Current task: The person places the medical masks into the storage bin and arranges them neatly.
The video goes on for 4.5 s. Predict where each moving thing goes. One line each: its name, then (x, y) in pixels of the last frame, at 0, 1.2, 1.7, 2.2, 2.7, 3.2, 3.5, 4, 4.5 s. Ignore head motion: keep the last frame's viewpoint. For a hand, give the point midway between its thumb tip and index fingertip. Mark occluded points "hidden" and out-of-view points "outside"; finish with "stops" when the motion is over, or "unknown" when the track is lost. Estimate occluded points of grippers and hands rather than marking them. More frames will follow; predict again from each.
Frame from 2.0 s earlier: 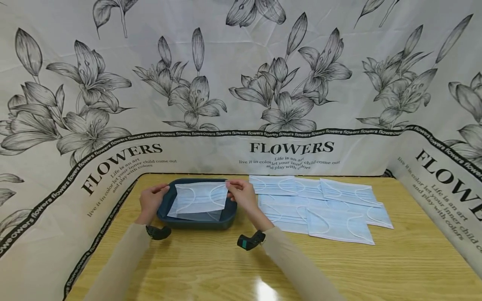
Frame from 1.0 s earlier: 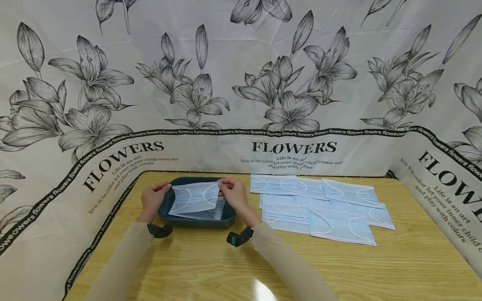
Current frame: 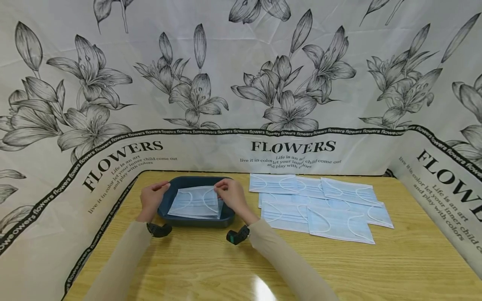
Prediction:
right hand: (222, 187) (225, 189) (224, 189) (224, 191) (235, 185) (250, 182) (259, 183) (275, 184) (289, 183)

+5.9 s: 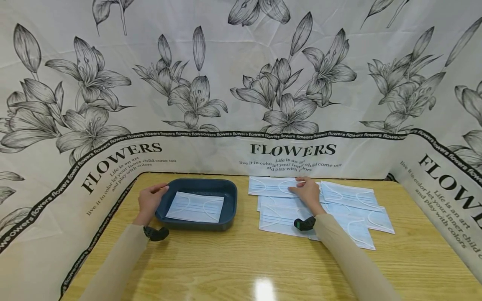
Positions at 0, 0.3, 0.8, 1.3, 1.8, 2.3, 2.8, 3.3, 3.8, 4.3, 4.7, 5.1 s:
light blue medical mask: (273, 186) (272, 186) (272, 186) (272, 186) (270, 186) (272, 184) (275, 181) (274, 180) (269, 178) (256, 173) (240, 173) (221, 185)
right hand: (300, 184) (300, 184) (301, 184) (300, 184) (300, 183) (301, 180) (306, 179) (306, 177) (301, 176) (291, 173) (275, 173) (255, 181)

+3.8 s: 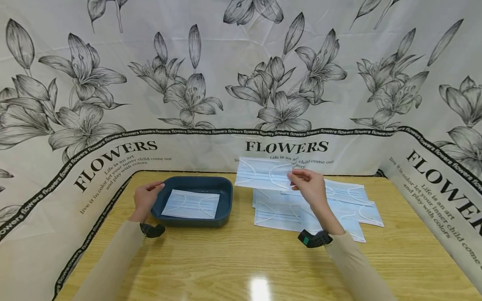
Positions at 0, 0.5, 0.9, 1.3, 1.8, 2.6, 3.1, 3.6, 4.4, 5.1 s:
light blue medical mask: (264, 174) (251, 169) (236, 170) (218, 181) (207, 187) (197, 193) (189, 194) (186, 197) (187, 199) (188, 201)
right hand: (295, 172) (285, 169) (270, 169) (251, 178) (240, 183) (227, 187) (217, 189) (213, 191) (215, 193) (217, 193)

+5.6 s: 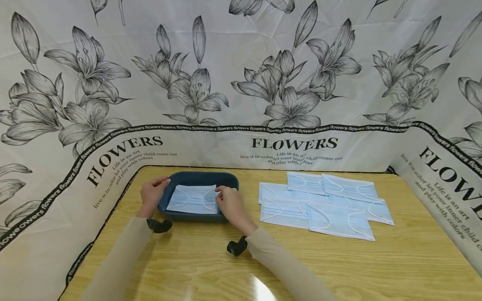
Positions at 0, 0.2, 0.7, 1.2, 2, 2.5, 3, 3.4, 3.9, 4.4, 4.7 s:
right hand: (223, 192) (224, 191) (220, 195) (228, 197) (256, 196) (275, 201) (289, 208) (304, 210) (321, 212) (335, 217) (340, 217)

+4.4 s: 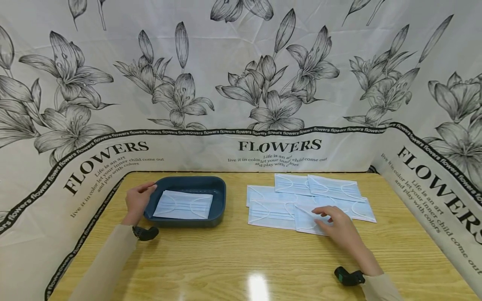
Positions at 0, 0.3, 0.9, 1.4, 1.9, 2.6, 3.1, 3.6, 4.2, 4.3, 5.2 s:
light blue medical mask: (324, 219) (324, 219) (324, 219) (324, 219) (325, 219) (325, 220) (325, 220) (323, 221) (327, 220) (327, 219) (317, 210)
right hand: (320, 216) (325, 216) (340, 213) (346, 207) (351, 209) (350, 211) (350, 210) (351, 208) (356, 206) (357, 206) (350, 196)

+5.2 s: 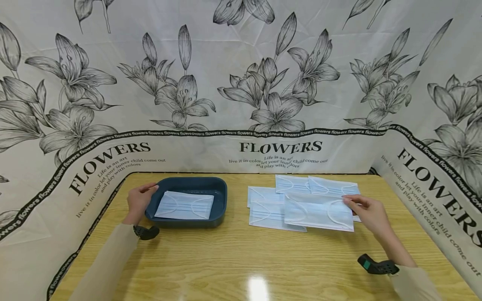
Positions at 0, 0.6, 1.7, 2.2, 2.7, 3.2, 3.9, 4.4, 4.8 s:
light blue medical mask: (318, 211) (304, 207) (269, 201) (253, 198) (238, 198) (225, 201) (212, 199) (204, 200) (197, 200)
right hand: (351, 197) (337, 193) (301, 187) (285, 185) (271, 186) (257, 188) (245, 184) (235, 185) (228, 184)

